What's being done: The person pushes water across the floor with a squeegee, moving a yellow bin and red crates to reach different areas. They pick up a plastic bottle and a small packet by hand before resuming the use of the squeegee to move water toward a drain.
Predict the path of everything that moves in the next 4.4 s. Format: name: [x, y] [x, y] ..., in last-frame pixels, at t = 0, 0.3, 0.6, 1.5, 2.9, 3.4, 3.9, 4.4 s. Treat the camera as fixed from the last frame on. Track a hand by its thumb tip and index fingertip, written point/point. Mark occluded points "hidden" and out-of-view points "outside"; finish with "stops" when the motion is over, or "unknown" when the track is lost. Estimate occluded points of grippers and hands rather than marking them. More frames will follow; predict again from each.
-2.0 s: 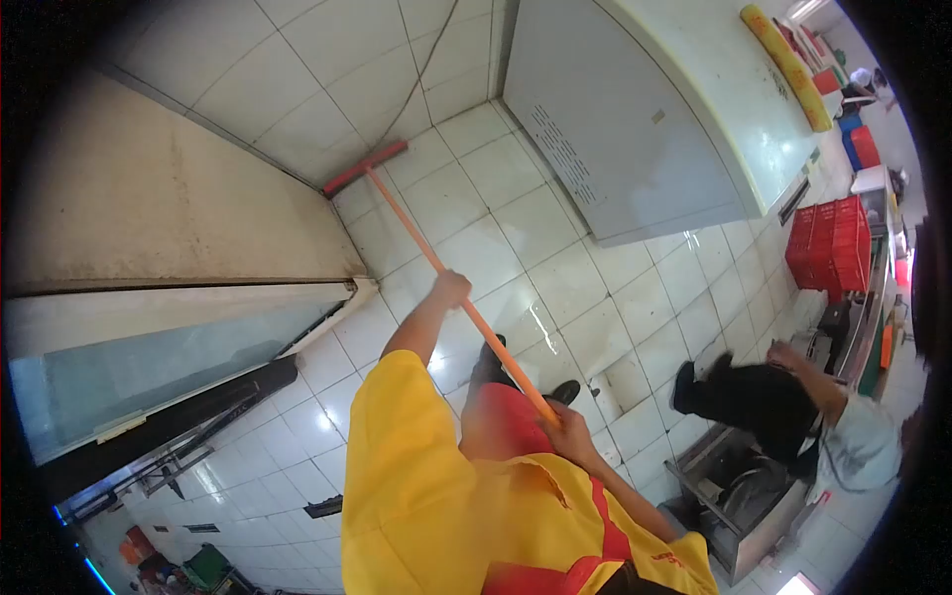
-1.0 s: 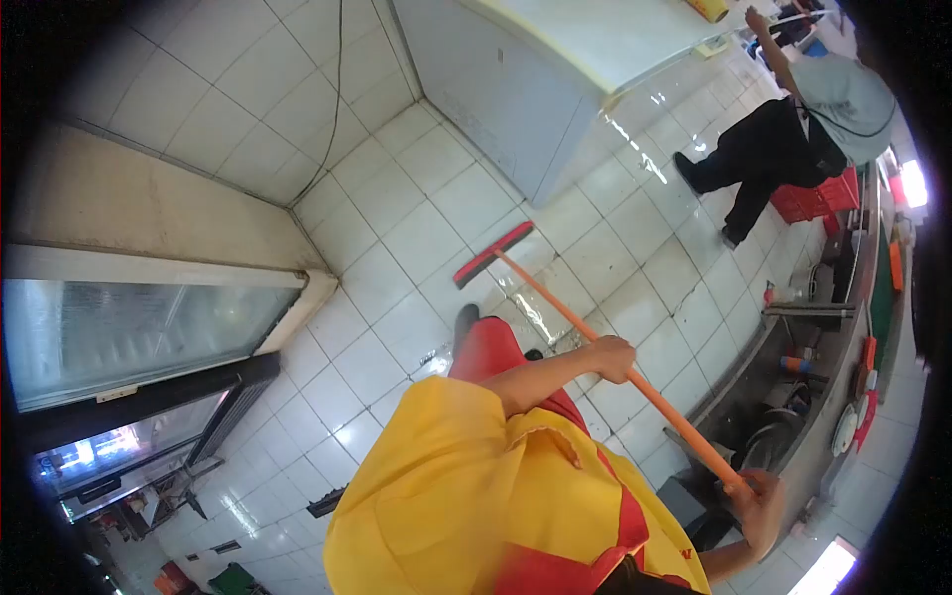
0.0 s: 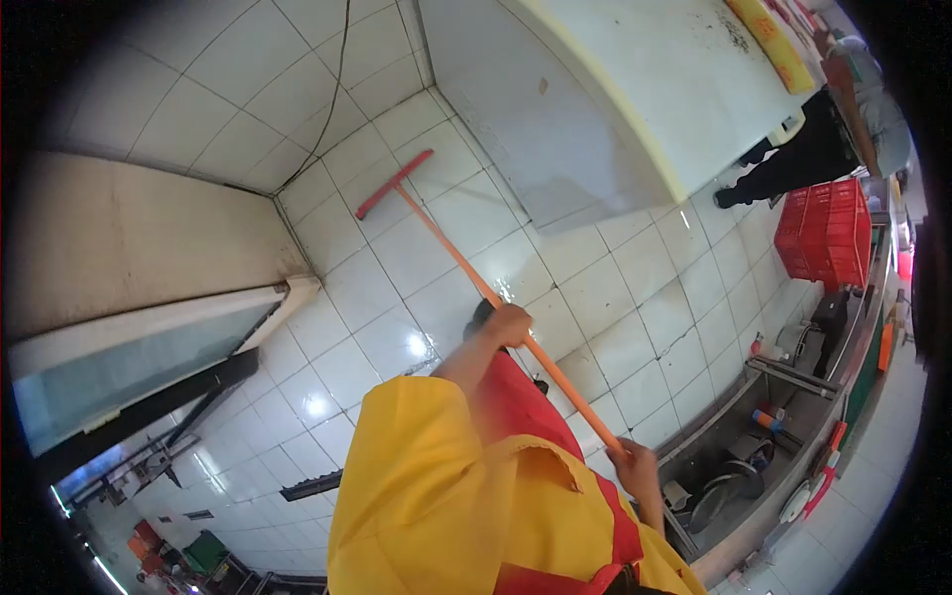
orange-handled red floor squeegee: [476, 278] [596, 407] [572, 377] [519, 259] [547, 264] [685, 395] [470, 406] [557, 393]
left hand: [514, 333]/[516, 328] [617, 449]/[615, 444] [601, 426]/[597, 419] [546, 329]/[548, 326] [565, 296]/[562, 294] [714, 410]/[709, 410] [505, 392]/[504, 388] [596, 380]/[589, 378]
right hand: [611, 447]/[615, 441] [692, 563]/[702, 562] [677, 548]/[688, 546] [645, 461]/[649, 465] [685, 395]/[686, 388] [808, 454]/[809, 448] [642, 447]/[638, 440] [718, 406]/[713, 396]

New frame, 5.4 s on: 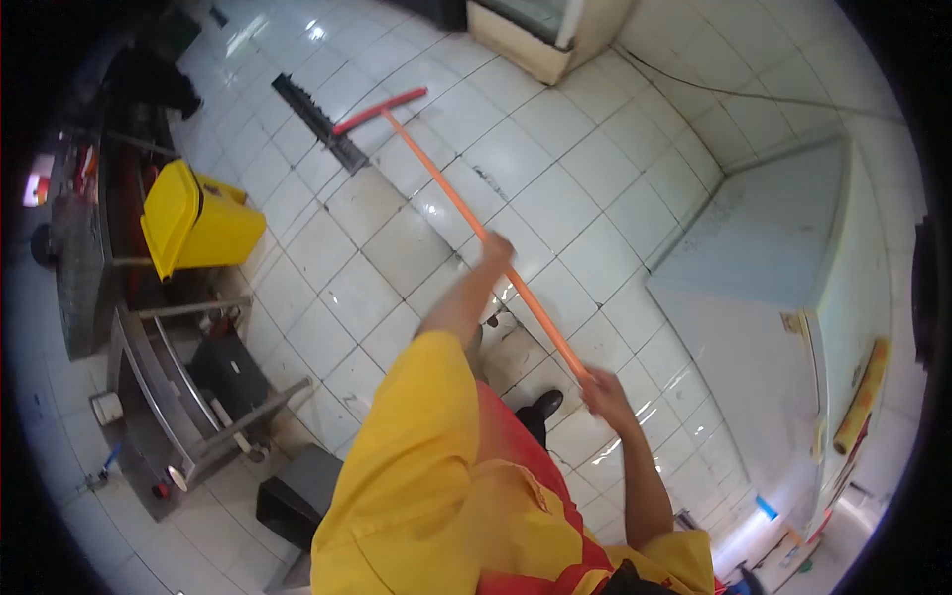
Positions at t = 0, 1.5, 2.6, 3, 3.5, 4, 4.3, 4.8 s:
orange-handled red floor squeegee: [469, 217] [524, 373] [592, 463] [612, 500] [393, 374] [428, 413] [549, 489] [619, 539]
left hand: [499, 259]/[496, 253] [570, 449]/[573, 444] [621, 500]/[619, 493] [644, 576]/[644, 568] [436, 387]/[436, 378] [470, 422]/[470, 417] [592, 512]/[584, 506] outside/[649, 584]
right hand: [582, 372]/[574, 368] [611, 524]/[624, 529] [657, 540]/[653, 540] outside [477, 445]/[491, 447] [531, 488]/[540, 487] [636, 557]/[640, 556] outside

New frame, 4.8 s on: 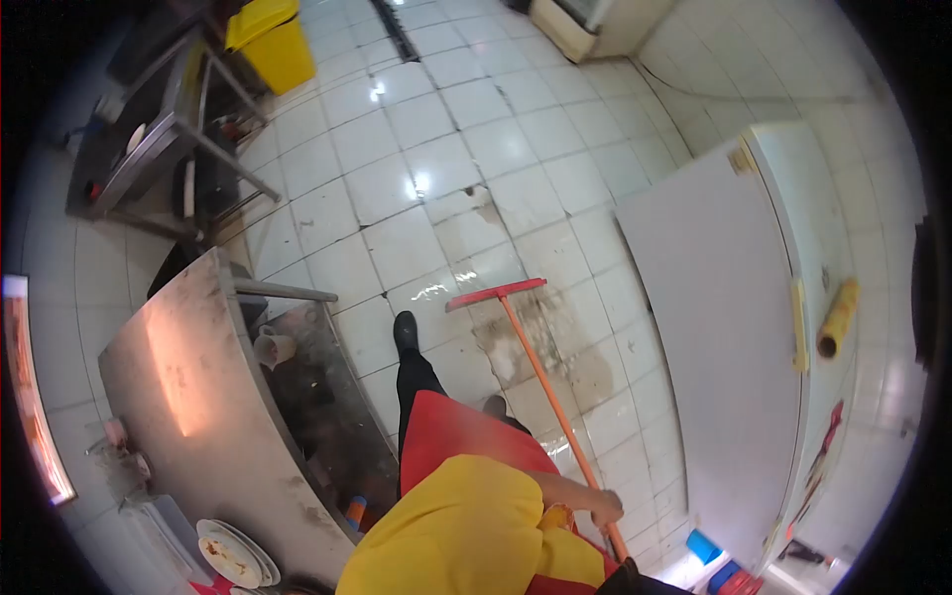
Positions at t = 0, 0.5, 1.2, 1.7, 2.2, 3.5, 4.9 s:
orange-handled red floor squeegee: [562, 419] [346, 165] [344, 194] [505, 359] [454, 325] [553, 304] [401, 184]
left hand: [600, 535]/[599, 515] [370, 200]/[372, 199] [389, 230]/[390, 225] [569, 441]/[566, 435] [517, 396]/[520, 391] [628, 344]/[629, 342] [472, 181]/[474, 182]
right hand: [631, 583]/[634, 594] [394, 260]/[405, 281] [428, 261]/[448, 274] [619, 498]/[633, 512] [574, 452]/[593, 468] [841, 419]/[832, 433] [712, 85]/[703, 71]

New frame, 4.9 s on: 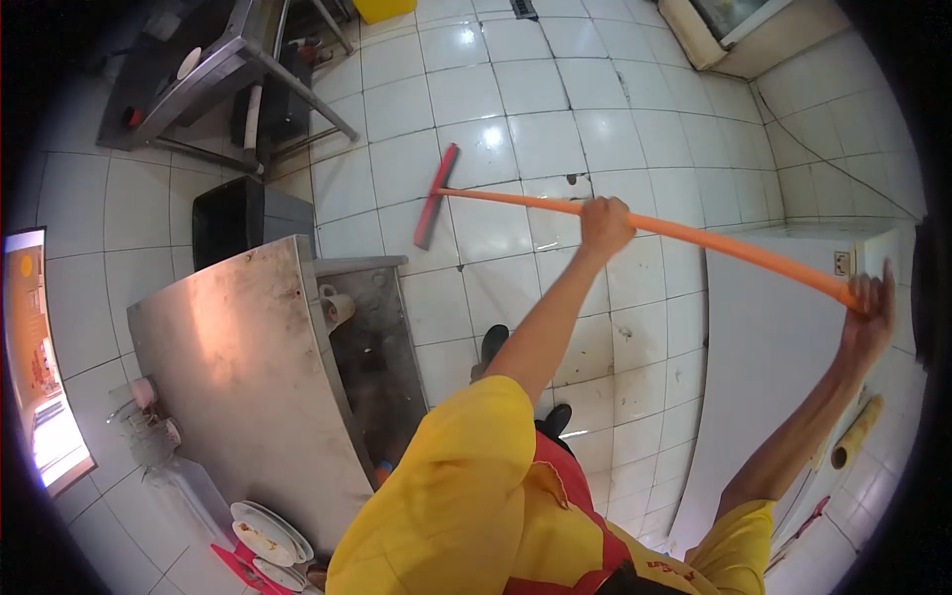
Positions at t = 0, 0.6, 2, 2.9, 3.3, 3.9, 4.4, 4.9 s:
orange-handled red floor squeegee: [553, 205] [559, 249] [532, 406] [588, 554] [537, 480] [547, 535] [619, 584] [627, 543]
left hand: [623, 218]/[624, 218] [564, 273]/[570, 262] [533, 417]/[537, 403] [595, 588]/[596, 584] [536, 481]/[535, 477] [557, 537]/[556, 535] outside [624, 557]/[624, 554]
right hand: [886, 276]/[883, 250] [629, 457]/[633, 446] [565, 501]/[560, 507] outside [563, 559]/[561, 557] [594, 587]/[595, 588] outside outside

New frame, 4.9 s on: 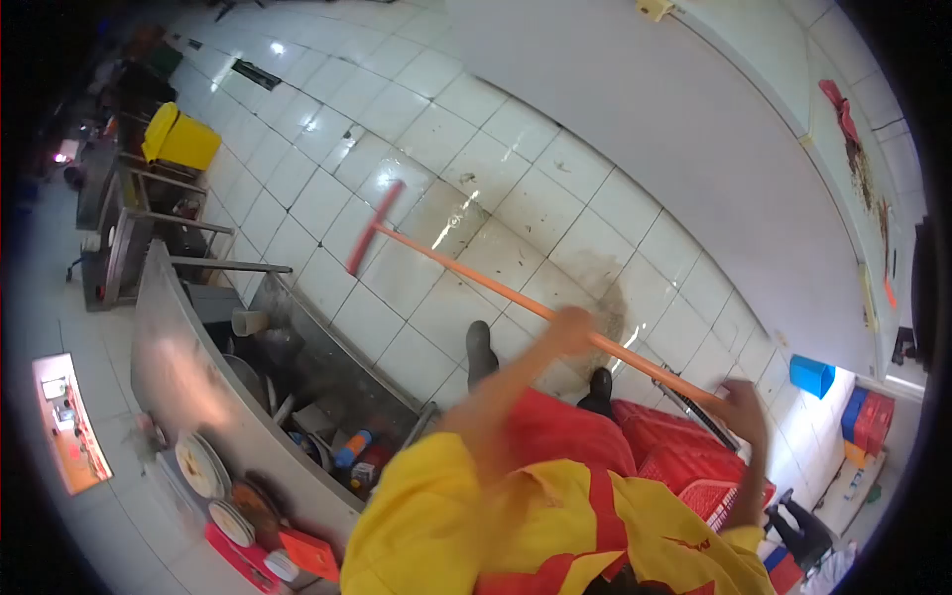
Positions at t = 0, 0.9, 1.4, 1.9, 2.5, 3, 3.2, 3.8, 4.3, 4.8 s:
orange-handled red floor squeegee: [521, 299] [612, 348] [740, 449] [663, 346] [371, 96] [584, 226] [678, 321] [749, 449] [600, 204] [468, 66]
left hand: [584, 339]/[579, 334] [648, 379]/[643, 374] [760, 492]/[757, 486] [714, 414]/[709, 405] [403, 127]/[398, 124] [622, 283]/[611, 279] [709, 365]/[693, 362] [749, 500]/[748, 496] [653, 270]/[643, 265] [482, 108]/[477, 105]
right hand: [705, 398]/[712, 393] [759, 445]/[757, 455] [810, 565]/[811, 567] [832, 524]/[826, 528] [465, 102]/[453, 112] [783, 356]/[768, 374] [822, 452]/[809, 463] unknown

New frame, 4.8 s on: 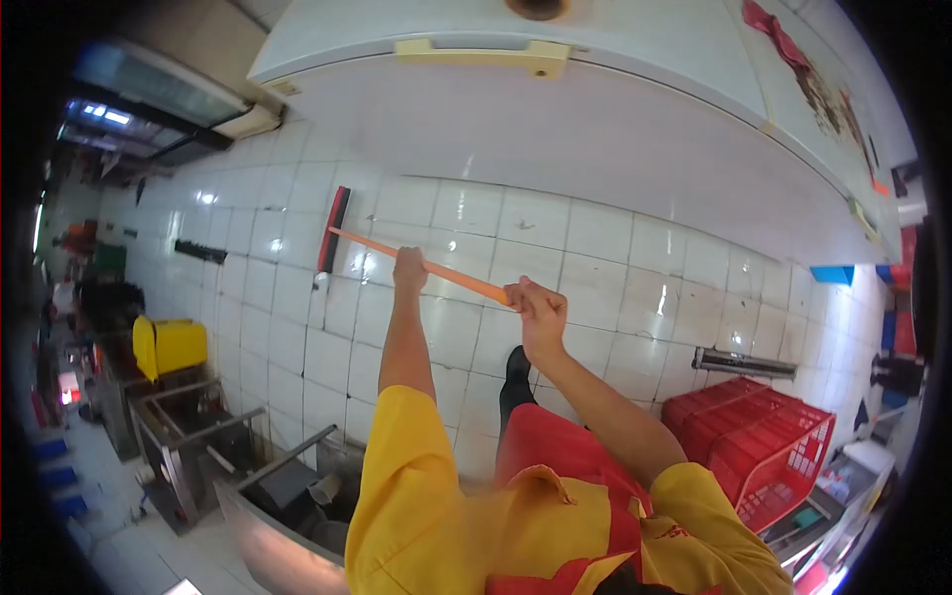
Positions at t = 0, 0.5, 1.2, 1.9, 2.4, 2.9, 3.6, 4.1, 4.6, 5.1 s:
orange-handled red floor squeegee: [394, 253] [720, 344] [808, 430] [518, 245] [594, 284] [765, 359] [825, 434] [838, 318] [854, 339] [875, 358]
stack of red plastic crates: [751, 445] [751, 445] [751, 445] [751, 445] [751, 445] [751, 445] [783, 477] [749, 462] [789, 457] [828, 443]
left hand: [428, 259]/[422, 258] [740, 366]/[733, 362] [807, 464]/[804, 460] [535, 262]/[520, 270] [631, 326]/[626, 326] [769, 397]/[767, 396] [825, 433]/[823, 431] [844, 320]/[842, 309] [856, 340]/[856, 334] [881, 351]/[880, 354]
right hand: [528, 278]/[530, 308] [858, 416]/[850, 419] unknown

